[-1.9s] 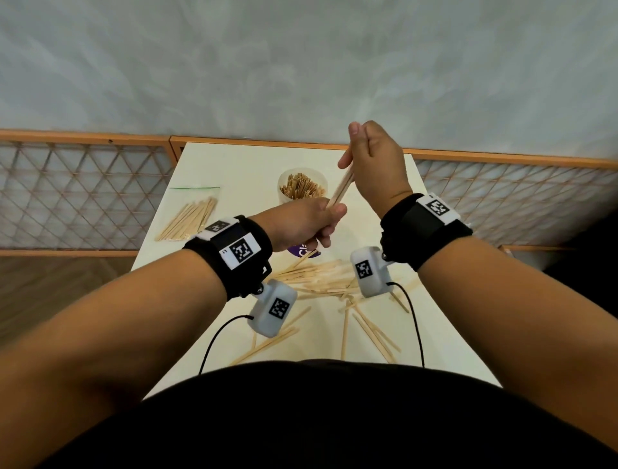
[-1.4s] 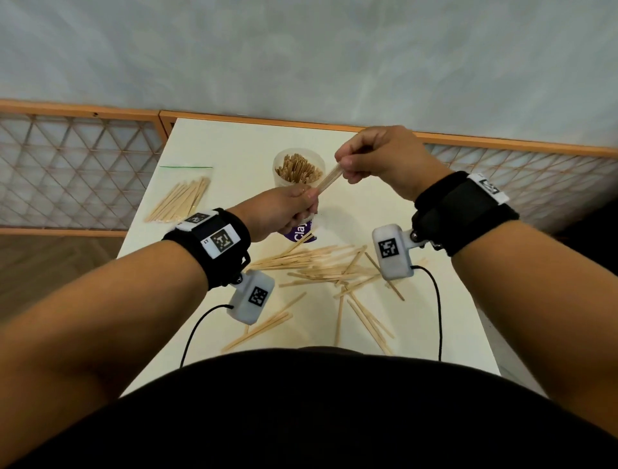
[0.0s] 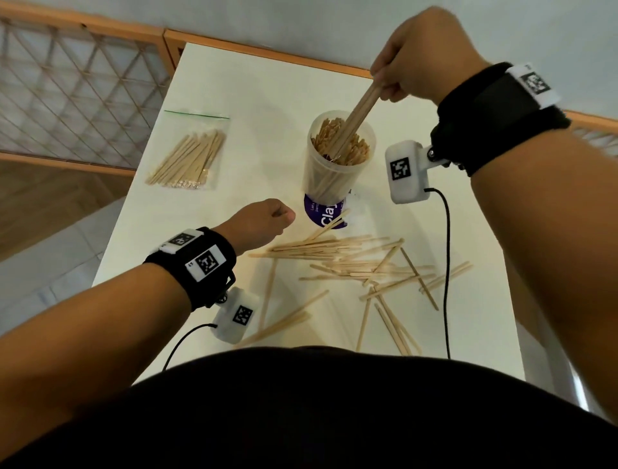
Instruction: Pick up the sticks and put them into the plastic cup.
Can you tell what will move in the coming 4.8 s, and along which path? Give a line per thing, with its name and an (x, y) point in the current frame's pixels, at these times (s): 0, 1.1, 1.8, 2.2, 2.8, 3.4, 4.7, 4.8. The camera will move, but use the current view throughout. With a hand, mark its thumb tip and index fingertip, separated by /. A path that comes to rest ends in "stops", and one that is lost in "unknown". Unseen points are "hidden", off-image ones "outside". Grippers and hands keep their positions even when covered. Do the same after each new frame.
bunch of wooden sticks: hidden hidden hidden hidden (347, 264) (346, 262) (345, 243) (345, 232)
left hand: (295, 211)/(291, 218) (253, 345)/(269, 266) (309, 332)/(308, 260) (289, 328)/(284, 245) (325, 297)/(327, 244) (313, 280)/(323, 248) (305, 250)/(299, 247) (303, 247)/(295, 248)
right hand: (380, 68)/(376, 73) (364, 246)/(377, 214) (357, 304)/(373, 266) (431, 266)/(451, 255) (341, 331)/(357, 263) (361, 354)/(339, 330) (395, 261)/(381, 250) (395, 254)/(395, 258)

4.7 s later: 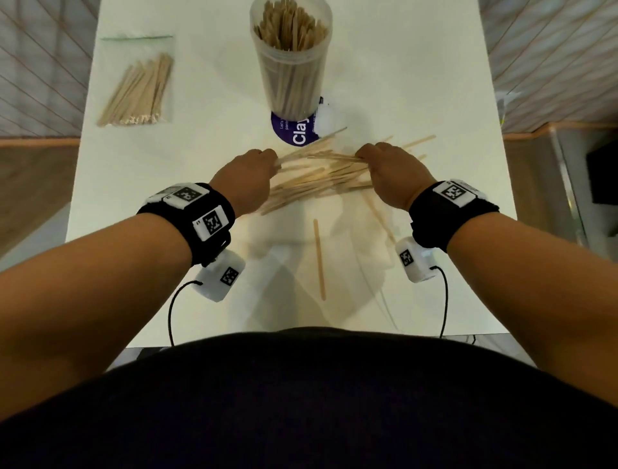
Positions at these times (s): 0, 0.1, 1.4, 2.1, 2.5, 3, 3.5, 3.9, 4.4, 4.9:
bunch of wooden sticks: (317, 155) (313, 140) outside outside outside outside outside (286, 31) hidden hidden
left hand: (273, 167)/(268, 167) (269, 163)/(264, 168) (248, 41)/(285, 60) (241, 20)/(284, 21) outside outside (257, 9)/(259, 13) (256, 65)/(255, 29) (252, 73)/(252, 25) (255, 89)/(244, 34)
right hand: (375, 165)/(359, 157) (372, 156)/(375, 162) outside outside outside outside outside outside/(291, 10) outside (303, 33)/outside

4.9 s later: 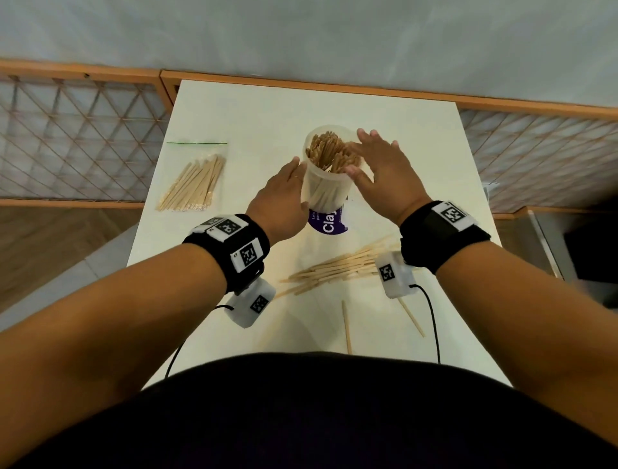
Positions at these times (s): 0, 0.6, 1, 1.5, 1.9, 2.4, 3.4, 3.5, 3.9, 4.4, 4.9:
bunch of wooden sticks: (338, 268) (359, 267) (352, 271) (362, 255) (360, 260) (350, 260) (413, 179) (406, 173) (337, 146) (281, 110) (369, 158)
left hand: (306, 201)/(301, 161) (310, 291)/(304, 266) (297, 284)/(266, 255) (346, 311)/(317, 254) (339, 280)/(334, 244) (310, 261)/(312, 257) (291, 209)/(289, 220) (308, 193)/(308, 205) (331, 153)/(342, 160) (286, 125)/(304, 129) (365, 175)/(370, 198)
right hand: (350, 167)/(352, 143) (374, 348)/(366, 347) (381, 300)/(394, 273) (353, 318)/(373, 271) (373, 288)/(367, 231) (377, 257)/(376, 255) (411, 213)/(406, 221) (395, 204)/(389, 213) (327, 191)/(320, 218) (318, 219)/(327, 238) (360, 134)/(355, 140)

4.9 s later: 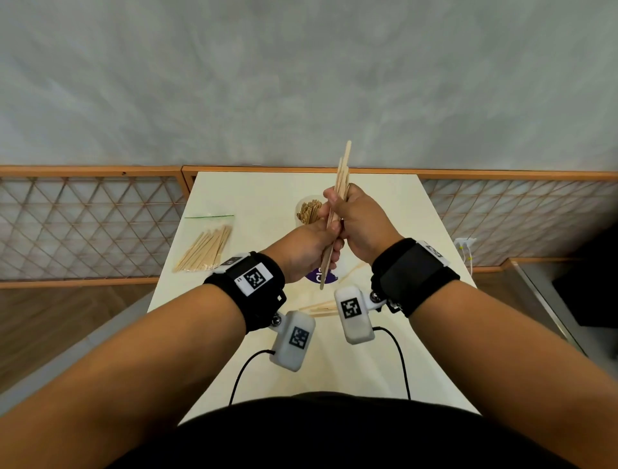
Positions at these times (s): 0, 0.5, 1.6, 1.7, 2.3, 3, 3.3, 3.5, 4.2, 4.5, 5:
bunch of wooden sticks: (337, 208) (342, 191) (347, 221) (349, 220) (345, 208) (318, 222) hidden hidden hidden hidden hidden
bunch of wooden sticks: (323, 308) (323, 308) (323, 308) (323, 308) (323, 308) (350, 294) (348, 291) (347, 286) (348, 294) (353, 290) (358, 293)
left hand: (338, 221)/(343, 237) (306, 218)/(340, 231) (339, 216)/(347, 243) (339, 215)/(344, 244) (329, 288)/(320, 282) (319, 300)/(323, 296) (319, 299)/(323, 298) (318, 297)/(320, 297) (302, 311)/(309, 305) (317, 306)/(304, 287) (355, 320)/(330, 285)
right hand: (330, 194)/(327, 198) (341, 160)/(341, 157) (360, 190)/(359, 193) (363, 195)/(359, 194) (363, 181)/(364, 180) (316, 208)/(316, 209) (312, 216)/(309, 200) (318, 226)/(315, 209) (362, 283)/(361, 266) (383, 290)/(389, 270) (367, 318)/(375, 290)

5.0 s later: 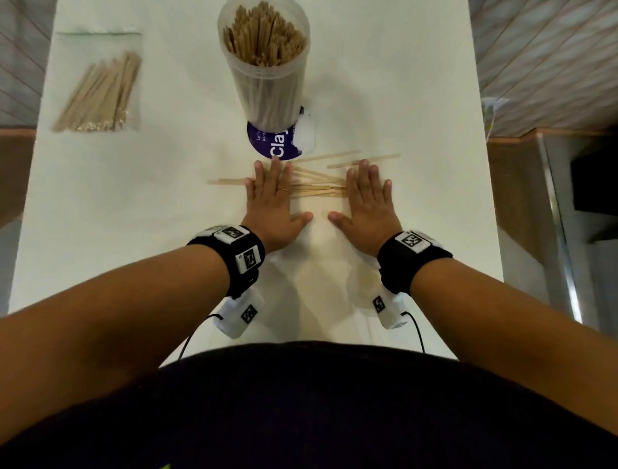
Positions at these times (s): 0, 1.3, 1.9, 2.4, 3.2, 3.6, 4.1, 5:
bunch of wooden sticks: (317, 184) (294, 188) (291, 197) (319, 173) (305, 178) (297, 107) outside outside
left hand: (315, 213)/(287, 164) (265, 201)/(246, 163) (258, 200)/(263, 184) (204, 176)/(213, 169) (215, 194)/(230, 200) (247, 142)/(263, 155) (214, 42)/(276, 97) (275, 46)/(278, 74)
right hand: (330, 213)/(351, 172) (312, 205)/(316, 160) (326, 199)/(322, 192) (346, 191)/(336, 176) (324, 201)/(322, 195) (277, 88)/(275, 113) outside outside

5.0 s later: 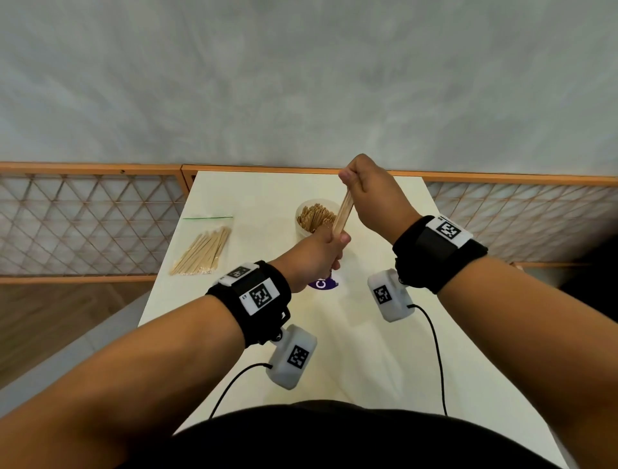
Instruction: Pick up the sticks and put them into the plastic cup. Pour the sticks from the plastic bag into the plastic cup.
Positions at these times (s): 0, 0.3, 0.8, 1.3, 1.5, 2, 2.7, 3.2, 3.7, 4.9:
bunch of wooden sticks: (343, 213) (337, 215) (335, 212) (315, 216) (315, 227) hidden hidden hidden hidden hidden
clear zip bag of sticks: (203, 247) (203, 247) (203, 247) (203, 247) (203, 247) (203, 247) (212, 250) (235, 267) (245, 227) (371, 298)
left hand: (347, 231)/(347, 242) (335, 236)/(337, 249) (326, 226)/(333, 238) (300, 247)/(300, 228) (299, 249)/(301, 230) (266, 253)/(263, 236) (205, 281)/(204, 263) (213, 299)/(222, 289) (207, 167)/(217, 197) (396, 251)/(406, 272)
right hand: (344, 168)/(350, 181) (343, 186)/(338, 189) (348, 190)/(344, 187) (323, 197)/(315, 203) (321, 214)/(318, 220) (301, 191)/(297, 195) (220, 248)/(236, 247) (229, 270)/(246, 255) (251, 236)/(241, 194) (401, 271)/(394, 267)

